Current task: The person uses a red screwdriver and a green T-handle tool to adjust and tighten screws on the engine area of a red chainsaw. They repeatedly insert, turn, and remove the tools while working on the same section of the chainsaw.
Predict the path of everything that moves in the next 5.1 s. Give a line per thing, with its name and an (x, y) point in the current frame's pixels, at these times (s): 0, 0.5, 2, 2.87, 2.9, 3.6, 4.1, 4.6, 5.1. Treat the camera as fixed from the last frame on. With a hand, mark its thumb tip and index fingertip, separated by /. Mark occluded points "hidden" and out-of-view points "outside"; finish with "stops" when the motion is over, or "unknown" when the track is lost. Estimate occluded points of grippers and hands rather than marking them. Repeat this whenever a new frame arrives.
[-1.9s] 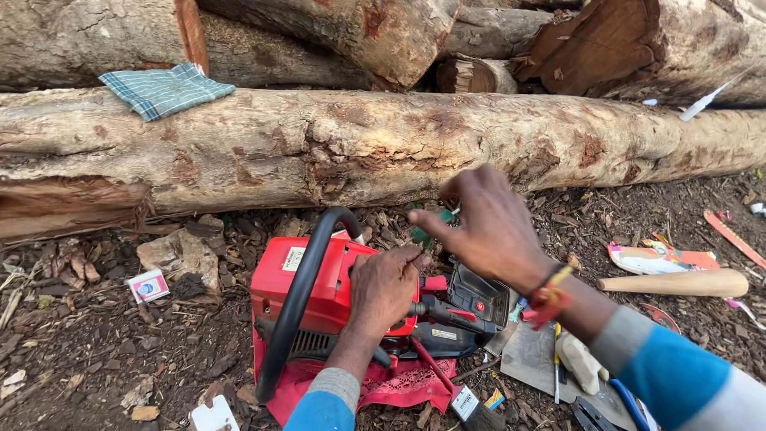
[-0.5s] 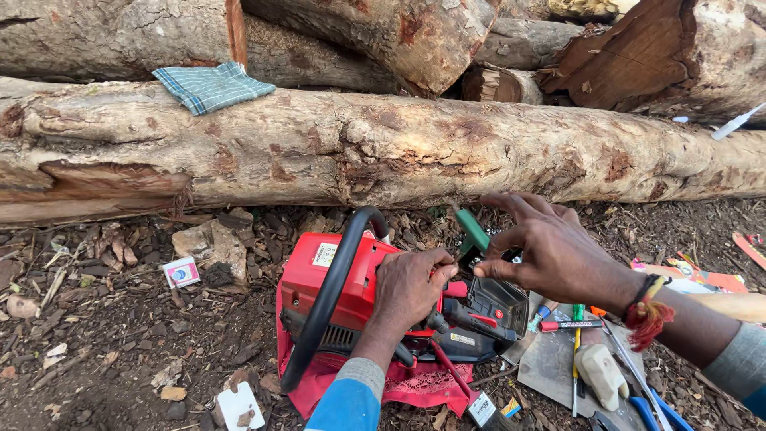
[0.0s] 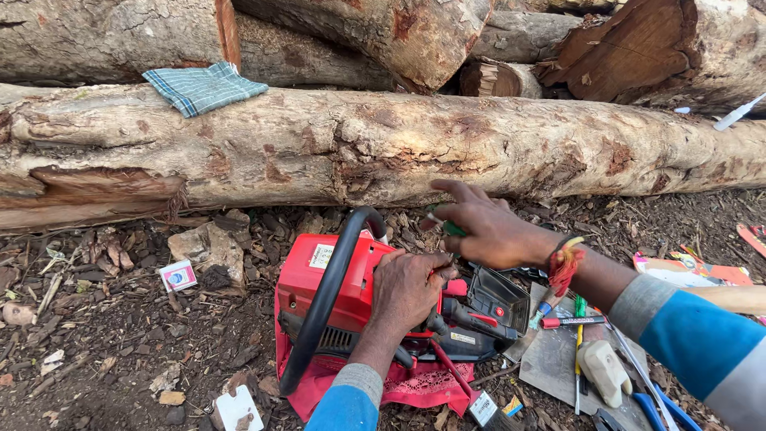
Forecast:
green T-handle wrench: (452, 231) (460, 244) (462, 249) (463, 239) (464, 240) (462, 239) (445, 242) (447, 245) (458, 230)
left hand: (455, 271)/(449, 265) (455, 273)/(449, 265) (448, 282)/(440, 277) (450, 270)/(443, 262) (451, 271)/(444, 264) (447, 276)/(438, 260) (446, 275)/(436, 266) (442, 272)/(441, 262) (449, 270)/(439, 269)
right hand: (447, 246)/(426, 230) (485, 220)/(495, 242) (456, 226)/(456, 228) (491, 272)/(493, 264) (493, 270)/(499, 259) (493, 283)/(461, 267) (447, 226)/(468, 227) (469, 269)/(430, 237) (489, 221)/(496, 236)

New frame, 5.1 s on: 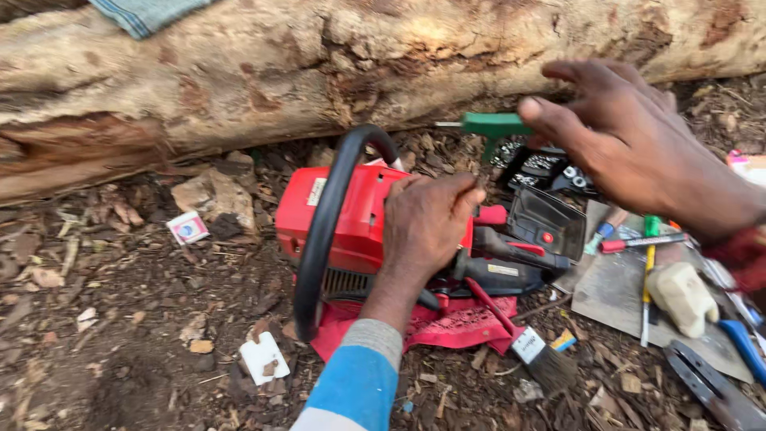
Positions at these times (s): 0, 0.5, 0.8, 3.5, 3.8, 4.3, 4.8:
right hand: (534, 119)/(545, 142) (498, 106)/(532, 136) (463, 114)/(511, 127) (560, 153)/(545, 150) (541, 132)/(513, 101) (501, 144)/(494, 124) (516, 133)/(481, 117)

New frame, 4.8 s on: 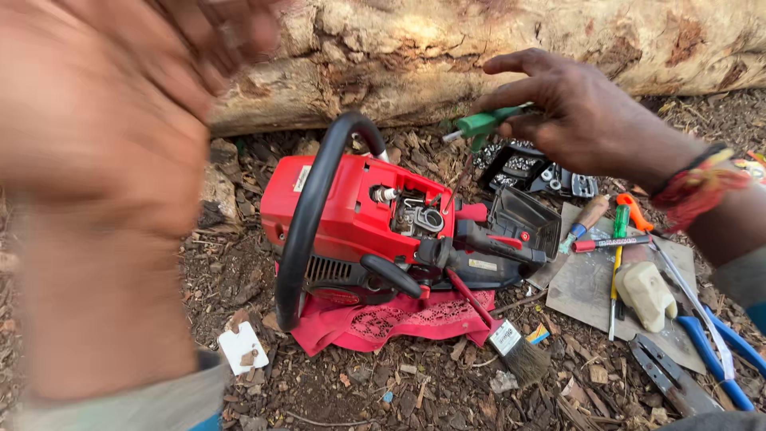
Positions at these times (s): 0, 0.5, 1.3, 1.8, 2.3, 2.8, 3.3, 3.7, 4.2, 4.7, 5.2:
green T-handle wrench: (480, 135) (473, 143) (477, 147) (467, 149) (471, 155) (475, 151) (465, 145) (469, 142) (473, 150) (446, 172) (432, 157)
left hand: outside (475, 185)/(463, 153) (467, 175)/(465, 164) (449, 187)/(451, 178) (460, 184)/(456, 181) (462, 185)/(453, 187) (460, 188)/(449, 189) (457, 201)/(446, 198) (457, 203)/(456, 204) (461, 200)/(441, 202) (457, 194)/(436, 192)
right hand: (499, 130)/(467, 113) (455, 121)/(479, 125) (518, 123)/(517, 140) (456, 195)/(444, 178) (460, 126)/(463, 120) (474, 130)/(475, 115) (486, 180)/(511, 183) (451, 159)/(449, 171) (451, 152)/(469, 180) (490, 192)/(490, 169) (466, 191)/(455, 180)

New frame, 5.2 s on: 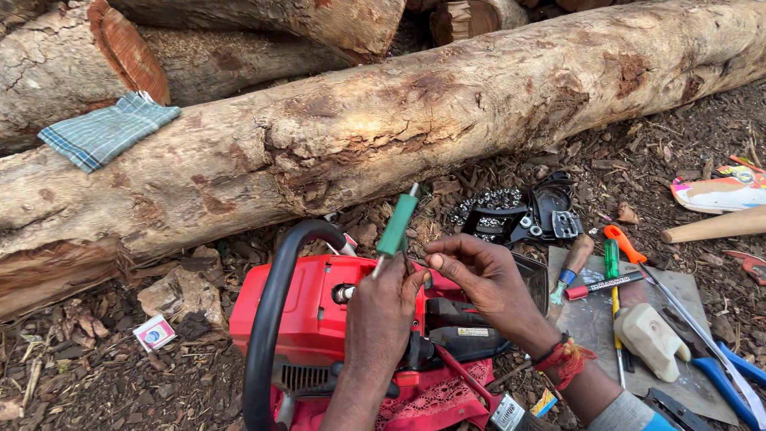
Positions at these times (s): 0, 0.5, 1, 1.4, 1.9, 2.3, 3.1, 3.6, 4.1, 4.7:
green T-handle wrench: (400, 236) (418, 235) (422, 230) (427, 236) (404, 255) (412, 249) (401, 242) (391, 242) (399, 227) (402, 197)
left hand: (428, 271)/(410, 268) (423, 276)/(411, 272) (426, 273)/(421, 267) (423, 278)/(406, 282) (414, 302)/(408, 287) (417, 296)/(410, 285) (419, 291)/(411, 287) (416, 289)/(405, 285) (417, 283)/(405, 280) (423, 281)/(407, 270)
right hand: (438, 264)/(428, 252) (416, 270)/(417, 254) (423, 263)/(428, 224) (419, 269)/(428, 230) (409, 285)/(409, 247) (407, 275)/(409, 251) (623, 286)/(578, 294) (642, 342)/(578, 323) (531, 261)/(505, 258) (437, 274)/(415, 246)

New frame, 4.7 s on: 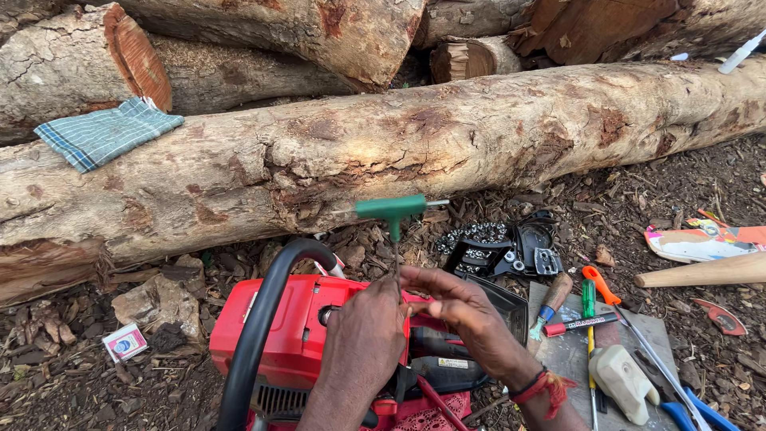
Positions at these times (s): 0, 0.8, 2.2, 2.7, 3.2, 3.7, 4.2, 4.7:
green T-handle wrench: (394, 225) (465, 225) (429, 261) (406, 262) (408, 263) (418, 259) (421, 262) (419, 255)
left hand: (407, 310)/(392, 297) (388, 327)/(385, 317) (394, 322)/(385, 323) (403, 312)/(398, 306) (405, 320)/(388, 311) (403, 327)/(385, 313) (399, 321)/(387, 317) (394, 324)/(391, 316)
right hand: (423, 305)/(402, 274) (458, 268)/(447, 274) (406, 300)/(413, 285) (397, 307)/(405, 289) (396, 305)/(407, 286) (402, 303)/(399, 286) (403, 300)/(416, 286) (411, 294)/(410, 282)

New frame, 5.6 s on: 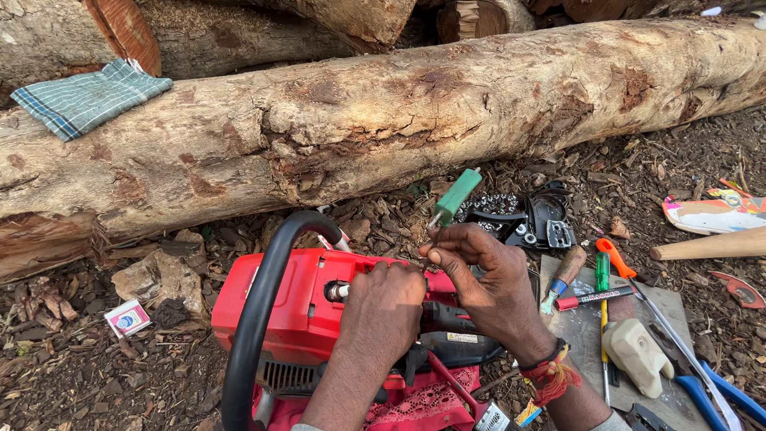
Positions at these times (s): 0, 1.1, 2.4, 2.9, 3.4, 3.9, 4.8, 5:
green T-handle wrench: (449, 212) (485, 195) (491, 196) (508, 188) (513, 185) (526, 182) (454, 227) (452, 240)
left hand: (411, 303)/(409, 288) (407, 300)/(401, 288) (409, 305)/(405, 249) (411, 288)/(419, 264) (407, 305)/(411, 286) (424, 276)/(420, 272) (411, 317)/(409, 289) (408, 309)/(407, 287)
right hand: (436, 254)/(437, 243) (459, 246)/(460, 228) (462, 245)/(463, 226) (476, 237)/(477, 218) (479, 234)/(481, 216) (494, 231)/(497, 214) (435, 282)/(435, 271) (429, 286)/(434, 274)

